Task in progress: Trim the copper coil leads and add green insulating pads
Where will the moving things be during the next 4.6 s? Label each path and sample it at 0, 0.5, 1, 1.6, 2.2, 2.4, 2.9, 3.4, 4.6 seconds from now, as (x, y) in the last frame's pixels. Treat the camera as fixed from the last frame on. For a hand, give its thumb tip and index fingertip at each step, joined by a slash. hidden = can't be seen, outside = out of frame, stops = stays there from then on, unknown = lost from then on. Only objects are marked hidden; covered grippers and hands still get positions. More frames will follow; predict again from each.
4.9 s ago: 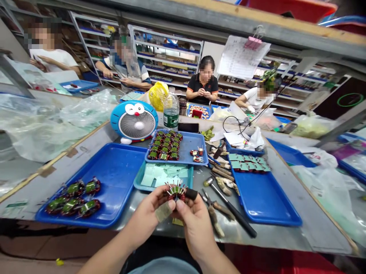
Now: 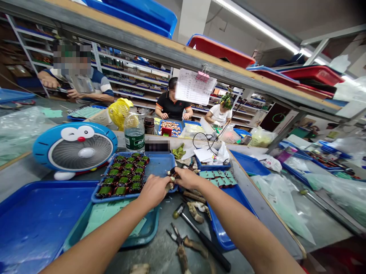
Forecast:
small white-topped coil: (173, 174) (170, 173) (170, 174) (169, 177) (169, 179) stops
left hand: (172, 186)/(168, 184) (167, 183)/(166, 183) (169, 191)/(168, 182) (166, 193)/(167, 180) (136, 248)/(144, 232) outside/(99, 271) unknown
right hand: (172, 180)/(173, 176) (173, 176)/(174, 172) (166, 173)/(168, 170) (164, 175)/(166, 173) (150, 188)/(152, 183) (149, 191)/(150, 182) outside outside outside

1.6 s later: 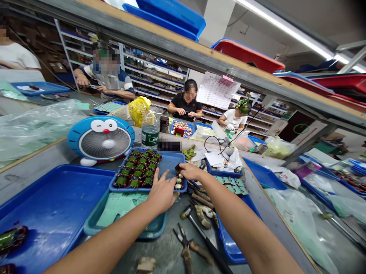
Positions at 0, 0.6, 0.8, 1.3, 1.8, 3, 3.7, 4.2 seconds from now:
thin dark hand tool: hidden hidden hidden hidden outside hidden (57, 272) outside
left hand: (176, 192)/(178, 179) (147, 240)/(156, 226) outside/(115, 254) outside outside outside outside outside
right hand: (175, 173)/(176, 172) (161, 184)/(163, 180) (161, 186)/(162, 178) outside outside outside (58, 273)/outside outside

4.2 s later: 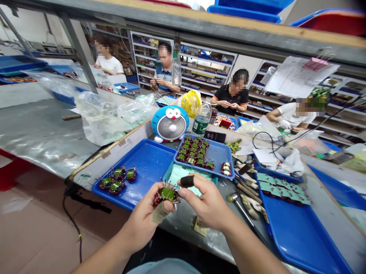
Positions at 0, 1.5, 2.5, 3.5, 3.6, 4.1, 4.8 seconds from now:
copper coil with green pad: (167, 196) (172, 208) (209, 155) (209, 161) stops
copper coil with green pad: (131, 174) (131, 174) (131, 174) (146, 185) (147, 189) (154, 198) (158, 203)
thin dark hand tool: (176, 188) hidden hidden hidden (157, 189) (166, 190) (167, 195)
left hand: (169, 202)/(173, 194) (179, 217)/(179, 211) unknown
right hand: (182, 191)/(180, 191) (169, 220)/(169, 199) (203, 148)/(207, 152) (144, 187)/(153, 172) (158, 185)/(164, 172) (170, 188)/(167, 185) (170, 195)/(175, 204)

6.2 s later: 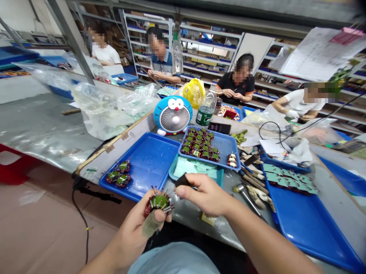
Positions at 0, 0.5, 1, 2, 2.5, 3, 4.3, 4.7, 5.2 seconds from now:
copper coil with green pad: (159, 205) (166, 200) (170, 200) (224, 137) (215, 146) stops
copper coil with green pad: (124, 167) (124, 167) (124, 167) (124, 167) (124, 167) (134, 163) (168, 201) (172, 201) (174, 199)
thin dark hand tool: (173, 191) (177, 193) hidden hidden hidden hidden hidden (178, 189) (183, 189)
left hand: (161, 211)/(167, 207) (171, 206)/(171, 206) (178, 210)/(173, 203) unknown
right hand: (172, 193)/(182, 201) (181, 195)/(193, 207) (180, 208)/(174, 184) (220, 133)/(223, 135) (168, 152)/(167, 149) (133, 166)/(137, 165) (174, 190)/(172, 189) (181, 189)/(183, 200) (190, 190)/(187, 198)

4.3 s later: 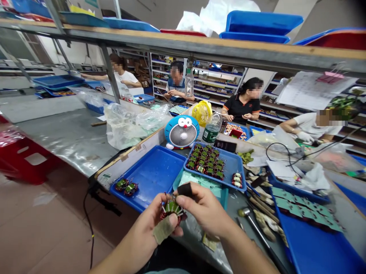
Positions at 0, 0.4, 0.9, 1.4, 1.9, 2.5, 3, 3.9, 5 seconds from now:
copper coil with green pad: (172, 211) (176, 211) (178, 210) (178, 223) (180, 228) (170, 213) (172, 213) (173, 208) (181, 198)
thin dark hand tool: hidden (182, 199) (186, 200) hidden hidden (189, 195) (181, 201) hidden hidden
left hand: (174, 213)/(178, 206) (177, 211)/(182, 208) (179, 210)/(185, 206) (190, 232)/(188, 220) (193, 242)/(183, 232) (172, 222)/(181, 207) (172, 217)/(179, 215) (172, 208)/(183, 209) (175, 193)/(187, 190)
right hand: (179, 198)/(177, 199) (185, 199)/(186, 210) (193, 201)/(189, 209) (189, 209)/(201, 219) (185, 208)/(200, 217) (191, 195)/(198, 206) (185, 203)/(197, 216) (195, 199)/(193, 203) (188, 198)/(185, 192)

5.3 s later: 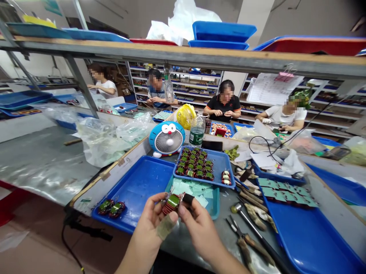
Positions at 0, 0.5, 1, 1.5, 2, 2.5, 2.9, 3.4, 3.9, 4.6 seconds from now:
copper coil with green pad: (172, 204) (168, 198) (163, 197) (157, 199) (151, 201) (157, 204) (169, 210) (186, 230) (187, 242) (184, 240)
thin dark hand tool: hidden (181, 216) (180, 213) (178, 213) (180, 214) (184, 215) (187, 216) (197, 219) (198, 227) (194, 226)
left hand: (173, 209)/(168, 195) (177, 202)/(163, 188) (173, 201)/(157, 188) (152, 211)/(161, 186) (139, 207)/(160, 191) (144, 212)/(166, 195) (176, 222)/(168, 195) (189, 241)/(194, 212) (201, 254)/(198, 234) (200, 255)/(193, 238)
right hand: (180, 208)/(175, 199) (183, 217)/(179, 207) (184, 219)/(180, 209) (184, 223)/(182, 212) (184, 226)/(182, 213) (188, 228)/(186, 215) (198, 223)/(194, 213) (204, 224)/(196, 223) (202, 231)/(198, 237) (198, 226)/(195, 237)

